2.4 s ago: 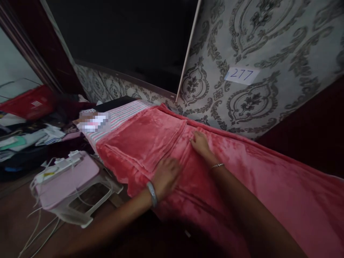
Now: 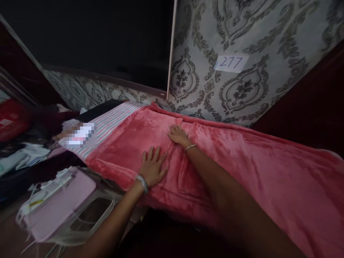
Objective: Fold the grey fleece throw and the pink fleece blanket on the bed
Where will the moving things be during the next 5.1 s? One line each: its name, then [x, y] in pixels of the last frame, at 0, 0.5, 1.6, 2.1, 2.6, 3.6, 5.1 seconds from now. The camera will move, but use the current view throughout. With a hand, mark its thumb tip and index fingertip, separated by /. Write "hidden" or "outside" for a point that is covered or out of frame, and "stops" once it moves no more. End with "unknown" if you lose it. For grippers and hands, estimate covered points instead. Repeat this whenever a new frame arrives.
folded pink fleece blanket: [176, 154] [174, 154] [171, 154] [172, 153] [168, 152] [174, 152] [176, 152]
left hand: [167, 166]/[166, 153] [141, 165]/[147, 160] [114, 162]/[118, 155] [114, 154]/[116, 156] [115, 153]/[120, 145] [111, 162]/[118, 157] [109, 161]/[115, 157]
right hand: [167, 133]/[169, 127] [168, 174]/[159, 166] [167, 169]/[161, 168] [167, 168]/[162, 173] [167, 141]/[161, 139] [162, 171]/[160, 173] [165, 172]/[159, 175]

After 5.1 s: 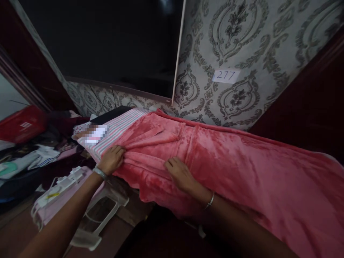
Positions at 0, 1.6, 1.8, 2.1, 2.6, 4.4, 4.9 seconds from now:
left hand: [122, 156]/[127, 154] [151, 127]/[150, 128] unknown
right hand: [171, 167]/[166, 170] [162, 185]/[159, 169] [162, 185]/[159, 169] [162, 184]/[159, 169] [165, 185]/[160, 169] [167, 176]/[160, 169] [179, 160]/[172, 153]

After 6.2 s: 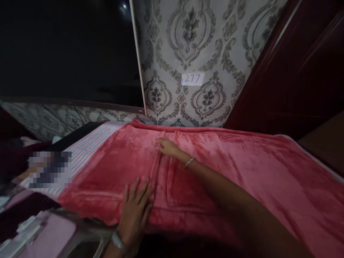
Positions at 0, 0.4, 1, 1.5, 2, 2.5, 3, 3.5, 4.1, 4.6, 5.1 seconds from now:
folded pink fleece blanket: [163, 166] [167, 165] [172, 164] [169, 164] [171, 165] [167, 164] [166, 166] [163, 167] [164, 167] [168, 161] [166, 168]
left hand: [147, 199]/[155, 185] [162, 205]/[163, 186] [176, 188]/[167, 193] [169, 188]/[166, 194] [168, 190]/[166, 197] [194, 157]/[187, 144] [193, 149]/[185, 141] [188, 141]/[177, 135] [191, 149]/[182, 140] [188, 176]/[184, 161] [190, 201]/[189, 182]
right hand: [159, 146]/[158, 141] [194, 204]/[187, 189] [202, 206]/[192, 194] [202, 201]/[193, 200] [204, 201]/[197, 198] [200, 164]/[198, 152] [205, 149]/[200, 142] [199, 144]/[199, 138] [206, 152]/[206, 144] [218, 179]/[215, 167] [227, 202]/[219, 186]

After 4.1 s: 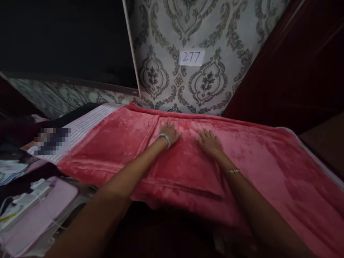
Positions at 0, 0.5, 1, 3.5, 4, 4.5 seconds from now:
folded pink fleece blanket: [153, 149] [156, 143] [153, 149] [142, 145] [185, 149] [189, 146]
left hand: [180, 135]/[173, 126] [173, 158]/[172, 145] [169, 178]/[172, 163] [126, 152]/[128, 140] [155, 157]/[153, 148] [156, 164]/[153, 152]
right hand: [195, 139]/[197, 131] [201, 163]/[201, 152] [204, 183]/[201, 169] unknown

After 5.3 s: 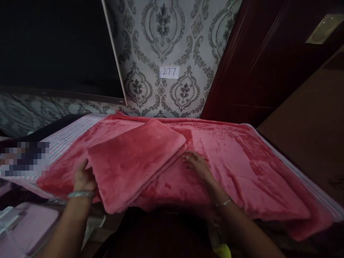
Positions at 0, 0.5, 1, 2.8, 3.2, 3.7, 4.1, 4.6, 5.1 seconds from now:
folded pink fleece blanket: [137, 159] [137, 158] [162, 155] [163, 154] [163, 151] [162, 150] [162, 151] [162, 155] [162, 155]
left hand: [93, 153]/[98, 157] [112, 158]/[99, 148] [132, 140]/[129, 136] [137, 129]/[134, 125] [139, 130]/[141, 126] [133, 140]/[131, 133] [133, 149]/[130, 142] [157, 157]/[155, 141] [156, 161]/[153, 146]
right hand: [184, 156]/[185, 153] [173, 134]/[172, 133] [203, 169]/[201, 167] [193, 134]/[191, 134] [192, 135]/[193, 128] [198, 156]/[198, 146] [199, 164]/[201, 152] [173, 159]/[174, 144] [174, 163]/[173, 150]

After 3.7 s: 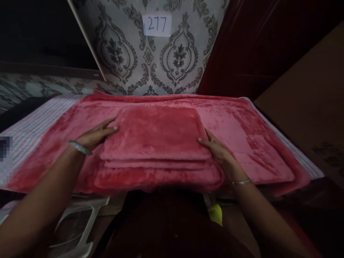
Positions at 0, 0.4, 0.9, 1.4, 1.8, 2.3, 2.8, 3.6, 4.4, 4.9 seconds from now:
left hand: [120, 126]/[117, 118] [122, 136]/[117, 128] [152, 142]/[148, 125] [151, 146]/[146, 130] [168, 155]/[163, 138] [161, 171]/[161, 152] [138, 121]/[138, 113] [159, 118]/[157, 110] [190, 125]/[195, 120] [155, 115]/[160, 111]
right hand: [197, 138]/[196, 126] [198, 145]/[200, 133] [169, 143]/[170, 126] [171, 146]/[169, 133] [151, 123]/[147, 114] [150, 128]/[147, 119] [129, 152]/[124, 136] [167, 149]/[162, 135] [177, 175]/[166, 156] [145, 149]/[138, 135]

